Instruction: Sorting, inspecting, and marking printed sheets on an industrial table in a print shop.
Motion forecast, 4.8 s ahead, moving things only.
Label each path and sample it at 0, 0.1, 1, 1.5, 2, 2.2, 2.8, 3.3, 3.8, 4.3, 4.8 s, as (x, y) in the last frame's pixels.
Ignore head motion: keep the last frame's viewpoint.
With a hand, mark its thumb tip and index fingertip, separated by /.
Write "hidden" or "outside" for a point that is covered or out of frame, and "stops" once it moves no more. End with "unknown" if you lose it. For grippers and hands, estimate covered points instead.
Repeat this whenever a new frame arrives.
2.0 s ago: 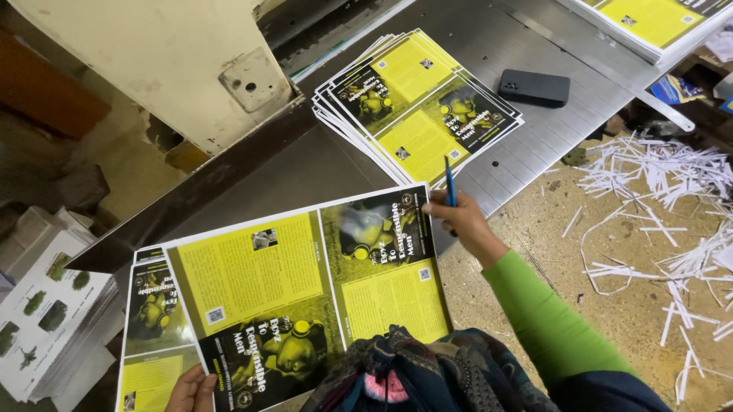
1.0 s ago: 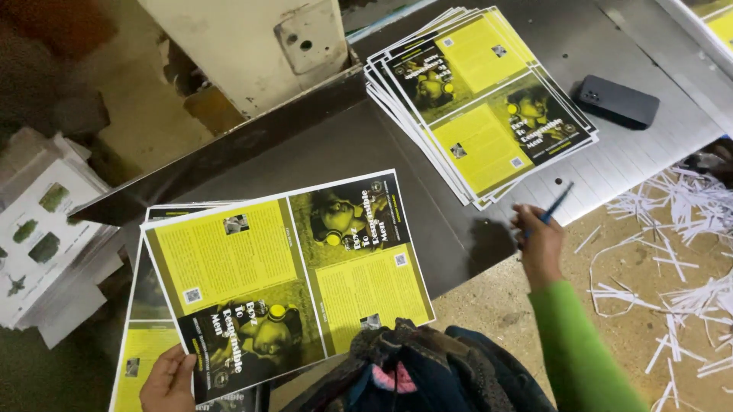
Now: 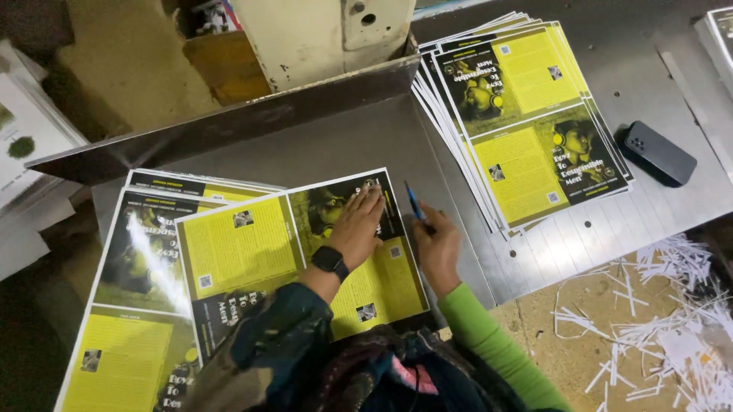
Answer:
yellow and black printed cover sheet: (304, 265) (303, 265) (303, 265) (303, 265) (303, 265) (303, 265) (303, 265) (303, 265) (305, 272) (307, 261) (330, 251)
blue utility knife: (416, 207) (406, 200) (400, 198) (406, 220) (419, 256) (424, 273) (439, 322) (451, 336) (456, 288) (457, 300) (534, 318)
left hand: (377, 243)/(381, 201) (376, 232)/(384, 189) (377, 222)/(386, 185) (376, 225)/(386, 187) (395, 251)/(386, 187) (399, 257)/(386, 187) (401, 257)/(386, 185) (395, 254)/(382, 185) (338, 202)/(332, 196) (321, 184)/(314, 179) (345, 179)/(338, 173)
right hand: (414, 230)/(417, 208) (404, 215)/(406, 195) (399, 211)/(396, 192) (404, 233)/(403, 214) (416, 268)/(416, 252) (423, 286)/(421, 268) (445, 341)/(437, 324) (454, 359)/(458, 333) (430, 298)/(435, 287) (436, 314)/(439, 310) (501, 321)/(514, 302)

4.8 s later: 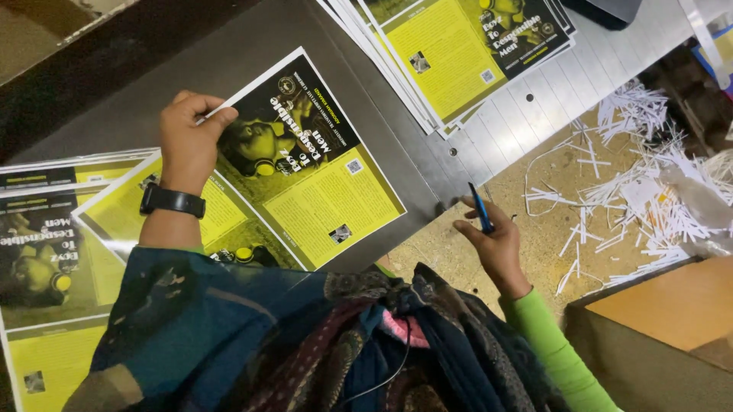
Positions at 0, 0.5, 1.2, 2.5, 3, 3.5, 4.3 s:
blue utility knife: (481, 211) (449, 174) (412, 199) (427, 210) (458, 210) (424, 243) (404, 217)
left hand: (237, 112)/(226, 107) (238, 121)/(227, 116) (385, 217)/(386, 186) (390, 216)/(385, 183) (400, 232)/(401, 228) (405, 229)/(400, 215) (248, 398)/(247, 399)
right hand: (449, 223)/(459, 200) (417, 192)/(423, 189) (419, 213)/(413, 195) (443, 225)/(433, 211) (457, 226)/(462, 210) (421, 255)/(424, 242) (411, 233)/(412, 223)

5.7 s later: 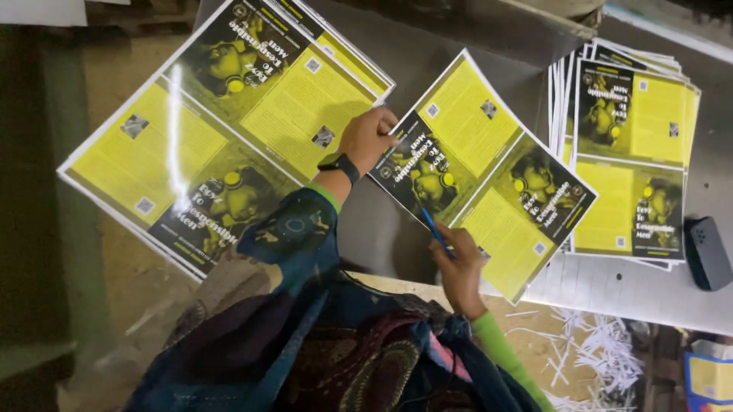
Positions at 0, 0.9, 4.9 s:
yellow and black printed cover sheet: (486, 180) (482, 166) (462, 174)
blue utility knife: (434, 228) (403, 175) hidden
left hand: (400, 145)/(394, 126) (378, 144)/(384, 78) (329, 121)/(334, 88)
right hand: (432, 241)/(435, 225) (402, 183)/(404, 168) unknown

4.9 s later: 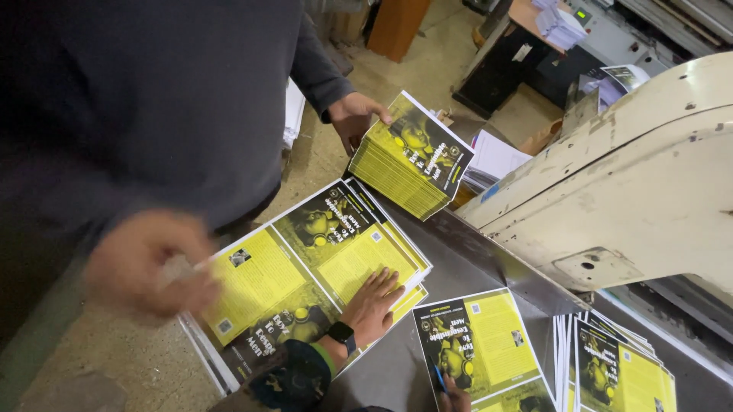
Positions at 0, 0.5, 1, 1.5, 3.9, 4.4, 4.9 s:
blue utility knife: hidden (452, 367) (469, 383) (461, 385) hidden (448, 386) (450, 387)
left hand: (390, 309)/(403, 286) (392, 309)/(405, 287) (408, 296)/(414, 290) (399, 293)/(425, 305) stops

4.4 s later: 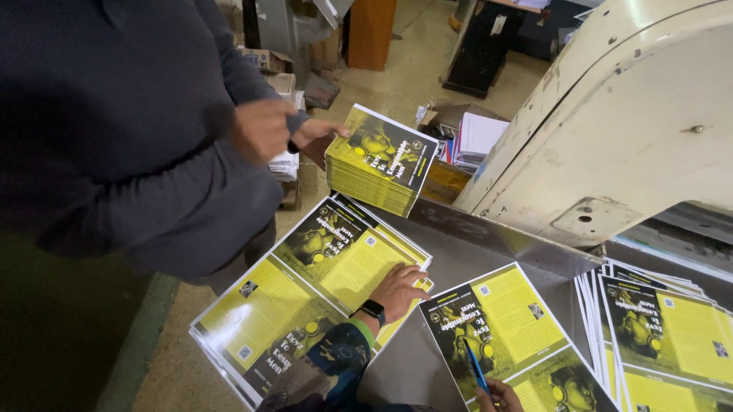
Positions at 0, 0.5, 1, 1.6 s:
blue utility knife: (476, 368) (478, 369) (477, 370) (484, 382)

